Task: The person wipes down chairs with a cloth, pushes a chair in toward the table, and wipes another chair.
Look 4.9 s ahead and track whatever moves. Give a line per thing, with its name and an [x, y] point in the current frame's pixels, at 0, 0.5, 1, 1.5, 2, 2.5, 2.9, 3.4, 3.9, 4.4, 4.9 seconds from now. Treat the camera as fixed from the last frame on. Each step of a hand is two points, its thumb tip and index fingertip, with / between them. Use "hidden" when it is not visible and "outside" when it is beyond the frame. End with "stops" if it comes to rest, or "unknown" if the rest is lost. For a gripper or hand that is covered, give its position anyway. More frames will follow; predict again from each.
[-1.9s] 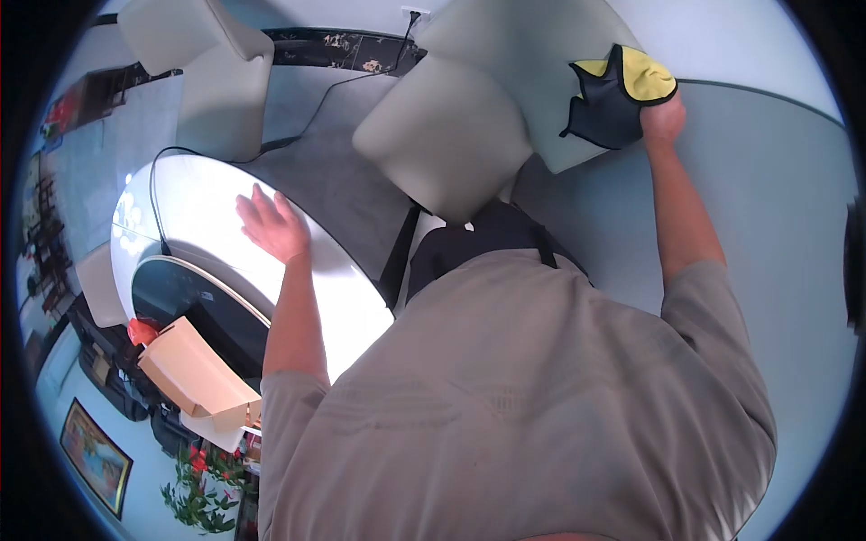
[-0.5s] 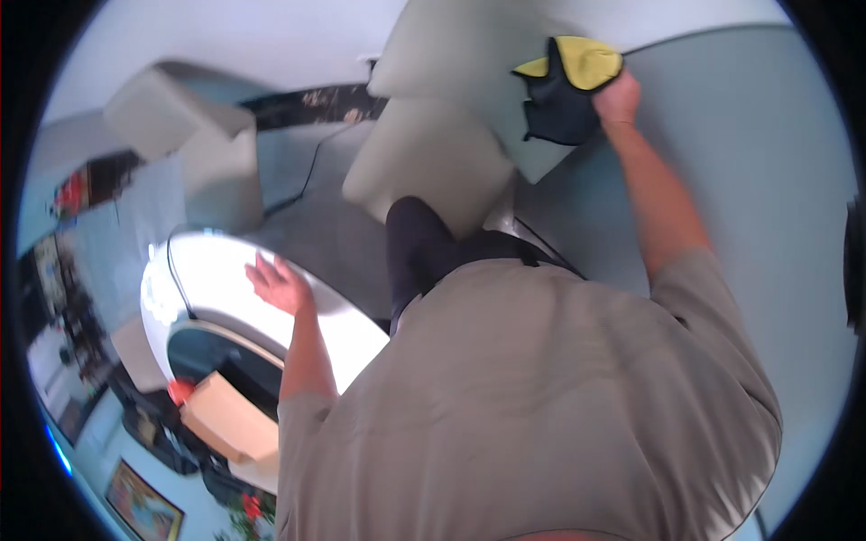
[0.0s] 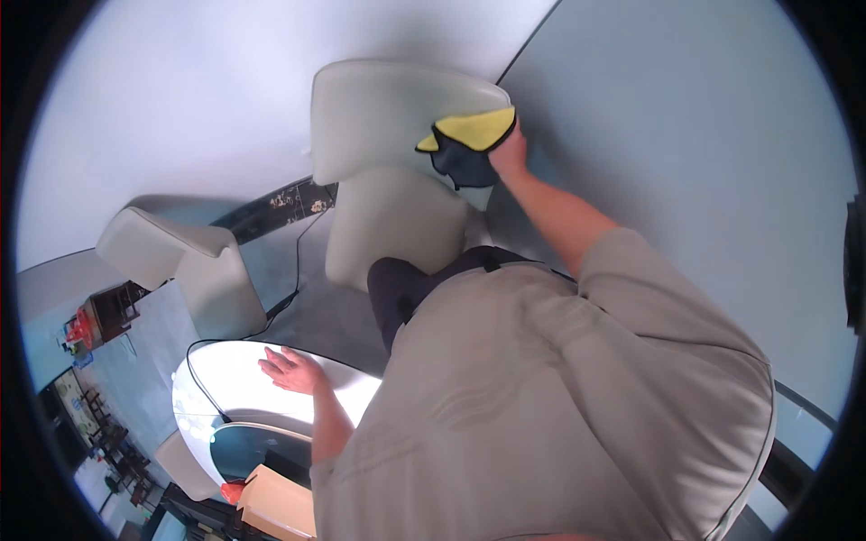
grey and yellow cleaning cloth: [468, 143] [480, 114] [469, 120] [450, 104] [456, 104] [451, 107] [441, 111] [422, 108] stops
right hand: [484, 128]/[505, 111] [493, 84]/[502, 71] [486, 93]/[492, 81] [449, 59]/[449, 52] [467, 79]/[479, 68] [446, 71]/[450, 58] [428, 68]/[425, 49] [388, 64]/[388, 47] [436, 98]/[464, 78] [428, 103]/[442, 69] [404, 89]/[434, 71]

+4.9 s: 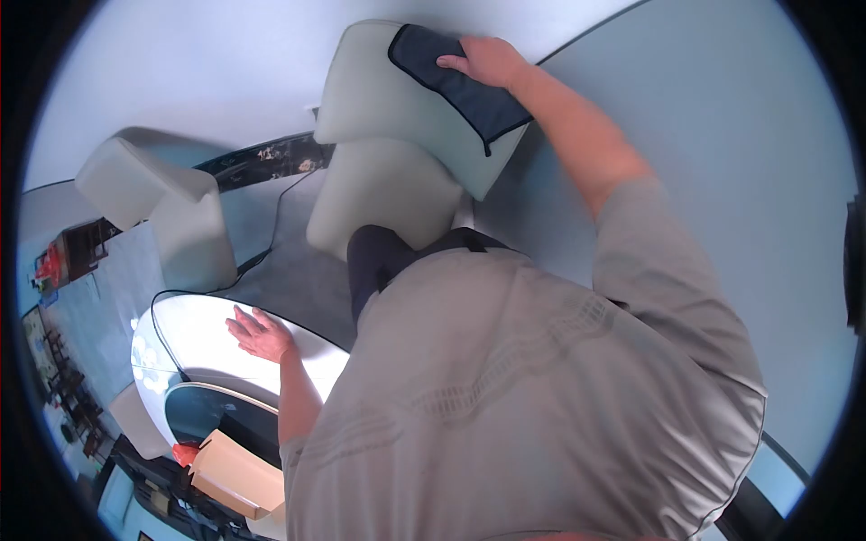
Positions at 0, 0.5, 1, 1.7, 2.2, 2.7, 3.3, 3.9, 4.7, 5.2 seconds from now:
grey and yellow cleaning cloth: [457, 84] [486, 93] [479, 82] [467, 82] [481, 86] [462, 84] stops
right hand: [439, 62]/[470, 51] [489, 91]/[517, 76] [476, 34]/[484, 45] [535, 98]/[536, 120] [556, 119]/[561, 111] [482, 112]/[496, 60] [492, 123]/[492, 53] [486, 100]/[495, 55] [481, 103]/[502, 62] [490, 115]/[490, 56]

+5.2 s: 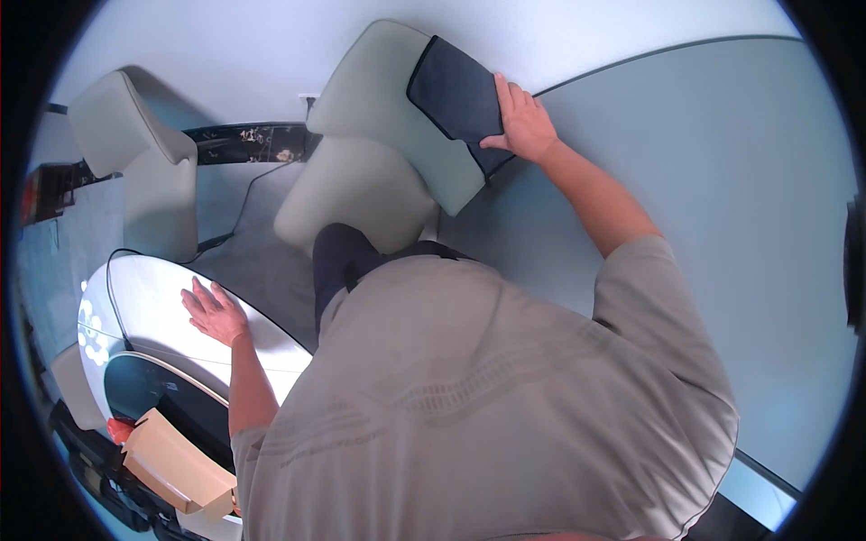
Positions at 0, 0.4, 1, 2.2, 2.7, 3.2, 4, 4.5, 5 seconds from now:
grey and yellow cleaning cloth: [461, 99] [460, 94] [460, 100] [468, 100] [464, 105] [464, 100] [462, 105] [464, 103] [476, 108]
right hand: [484, 133]/[498, 78] [474, 107]/[508, 91] [485, 143]/[505, 84] [480, 116]/[510, 72] [485, 144]/[501, 78] [469, 115]/[506, 90] [477, 129]/[505, 90] [477, 118]/[515, 83] [523, 140]/[530, 157]

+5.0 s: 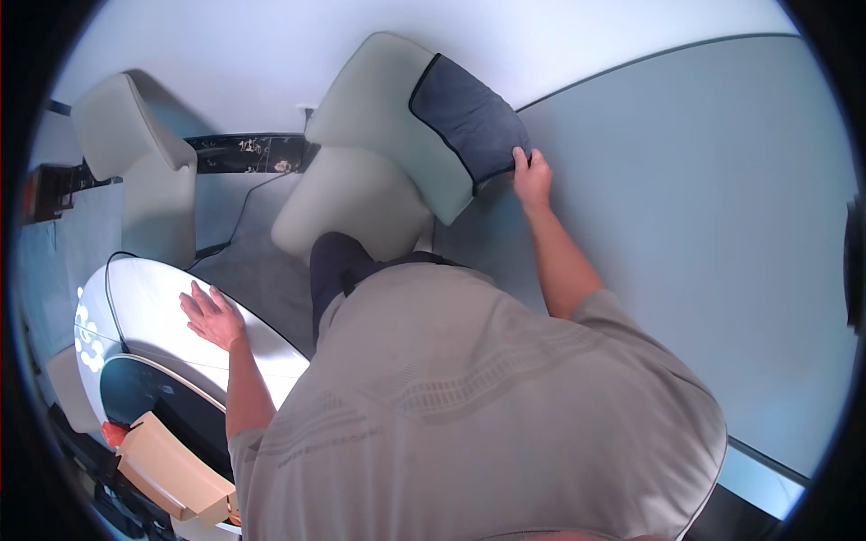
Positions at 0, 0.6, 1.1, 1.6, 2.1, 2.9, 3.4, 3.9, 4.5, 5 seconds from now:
grey and yellow cleaning cloth: [470, 119] [456, 113] [457, 112] [451, 121] [450, 115] [456, 109] stops
right hand: [515, 149]/[522, 166] [471, 142]/[498, 89] [468, 131]/[495, 87] [437, 62]/[441, 50] [427, 47]/[434, 44] [472, 140]/[505, 108] [475, 143]/[506, 111] [470, 143]/[506, 88] [477, 147]/[507, 98] [464, 133]/[498, 99]

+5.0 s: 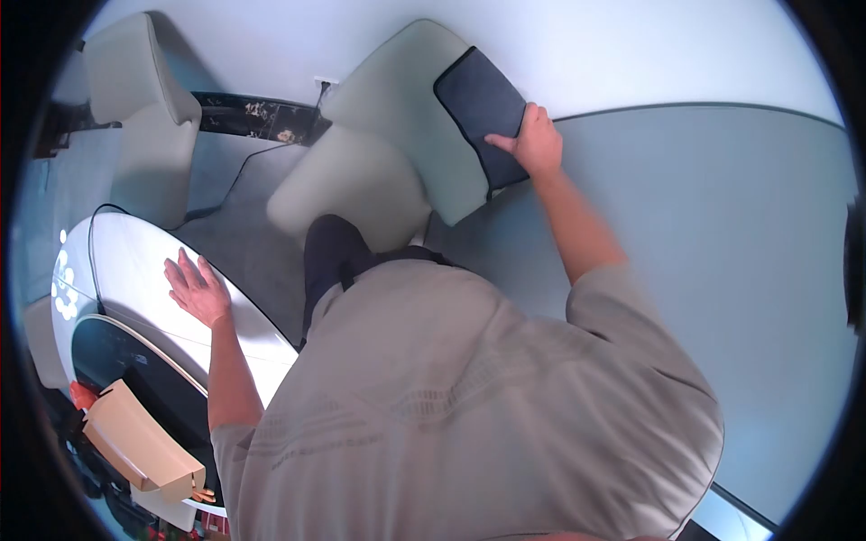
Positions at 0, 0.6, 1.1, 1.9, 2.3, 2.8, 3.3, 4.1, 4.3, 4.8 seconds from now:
right hand: [490, 140]/[530, 113] [494, 136]/[530, 104] [492, 136]/[528, 110] [492, 135]/[530, 114] [501, 159]/[541, 111] [490, 136]/[523, 110] [492, 129]/[525, 109] [487, 123]/[526, 111] [487, 120]/[527, 112] [492, 143]/[534, 114]

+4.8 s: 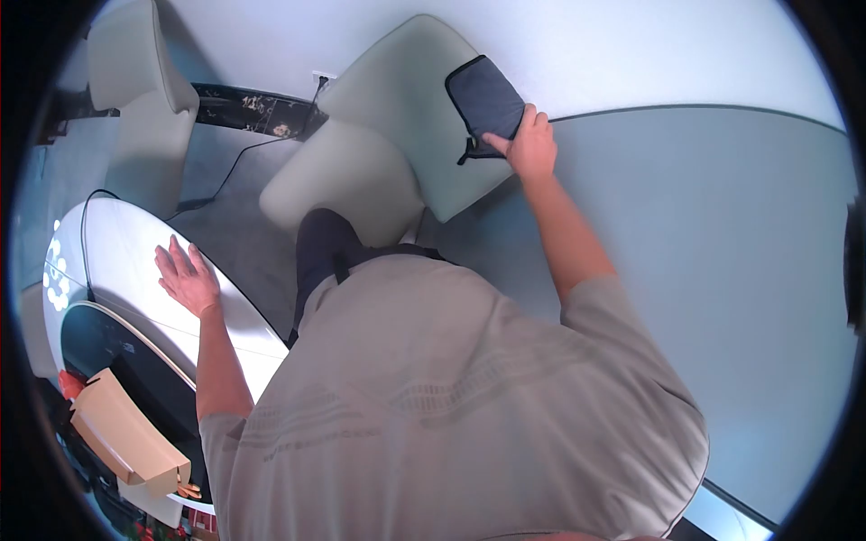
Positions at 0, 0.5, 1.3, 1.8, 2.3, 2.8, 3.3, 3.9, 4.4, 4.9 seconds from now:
right hand: [488, 139]/[530, 112] [483, 130]/[527, 116] [487, 120]/[525, 119] [489, 117]/[524, 114] [487, 142]/[524, 104] [490, 137]/[527, 109] [485, 124]/[524, 112] [486, 115]/[524, 110] [494, 145]/[529, 110] [488, 128]/[529, 114]

